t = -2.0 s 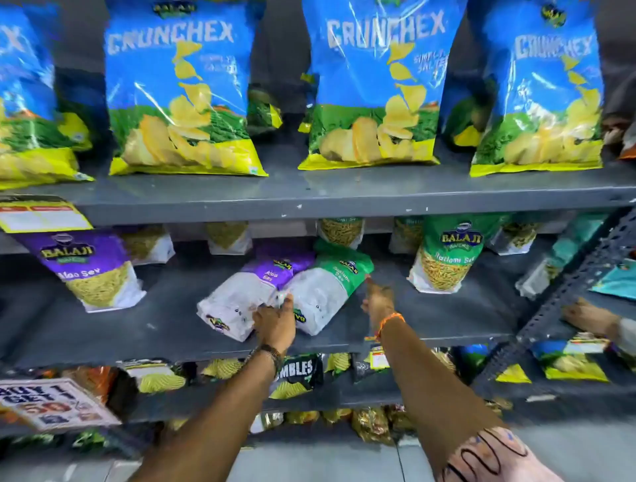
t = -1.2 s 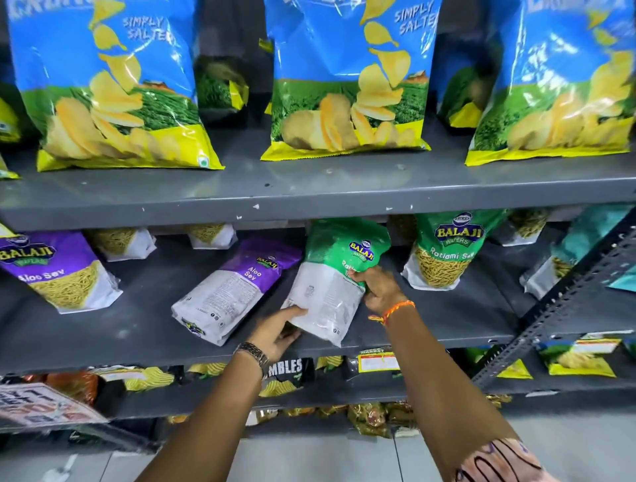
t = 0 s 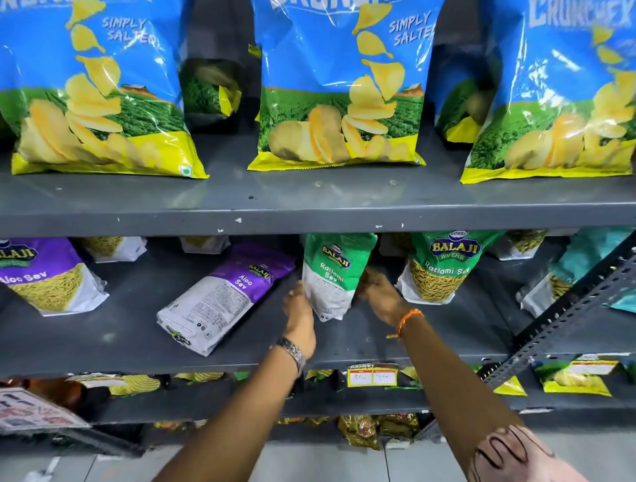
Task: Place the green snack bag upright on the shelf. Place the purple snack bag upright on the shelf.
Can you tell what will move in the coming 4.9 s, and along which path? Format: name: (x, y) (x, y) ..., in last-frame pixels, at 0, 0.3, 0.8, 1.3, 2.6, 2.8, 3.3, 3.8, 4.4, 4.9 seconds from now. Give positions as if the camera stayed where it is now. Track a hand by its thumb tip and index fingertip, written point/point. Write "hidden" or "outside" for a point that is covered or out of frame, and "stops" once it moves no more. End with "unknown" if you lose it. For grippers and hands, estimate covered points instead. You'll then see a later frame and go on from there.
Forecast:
purple Aloo Sev snack bag: (225, 297) (225, 297) (225, 297) (225, 297) (162, 273) (165, 272) (156, 275) (160, 267) (154, 277) (122, 296)
left hand: (302, 280)/(310, 283) (296, 273)/(322, 275) (304, 284)/(318, 278) (235, 271)/(242, 264) (148, 301)/(137, 302) (125, 272)/(150, 279) (141, 304)/(159, 301) (162, 301)/(145, 275) (153, 326)/(155, 293) (138, 352)/(136, 319)
right hand: (364, 302)/(347, 279) (341, 318)/(335, 286) (350, 291)/(343, 266) (355, 317)/(359, 309) (190, 300)/(190, 273) (188, 309)/(185, 284) (201, 293)/(189, 267) (185, 302)/(206, 268) (162, 315)/(187, 293) (134, 342)/(164, 316)

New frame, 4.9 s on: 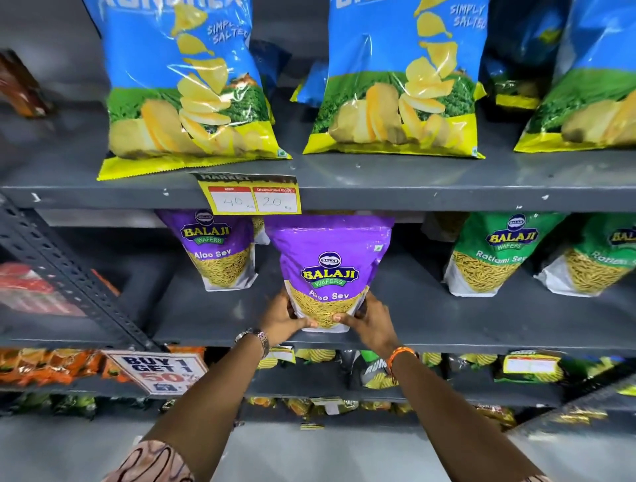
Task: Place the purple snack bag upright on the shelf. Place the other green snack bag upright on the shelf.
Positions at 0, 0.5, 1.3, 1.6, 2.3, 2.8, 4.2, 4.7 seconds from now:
purple Aloo Sev snack bag: (214, 248) (214, 248) (219, 250) (215, 268) (206, 275) (186, 290) (186, 290) hidden
left hand: (318, 326)/(310, 296) (286, 334)/(263, 297) (210, 294)/(196, 254) (198, 324)/(185, 280) (197, 335)/(169, 291) (381, 336)/(367, 306) (511, 349)/(476, 318) (621, 294)/(572, 258)
right hand: (330, 316)/(343, 295) (343, 337)/(374, 303) (218, 286)/(242, 254) (209, 312)/(232, 276) (205, 332)/(239, 283) (476, 328)/(498, 311) (551, 330)/(564, 289) (619, 291)/(626, 254)

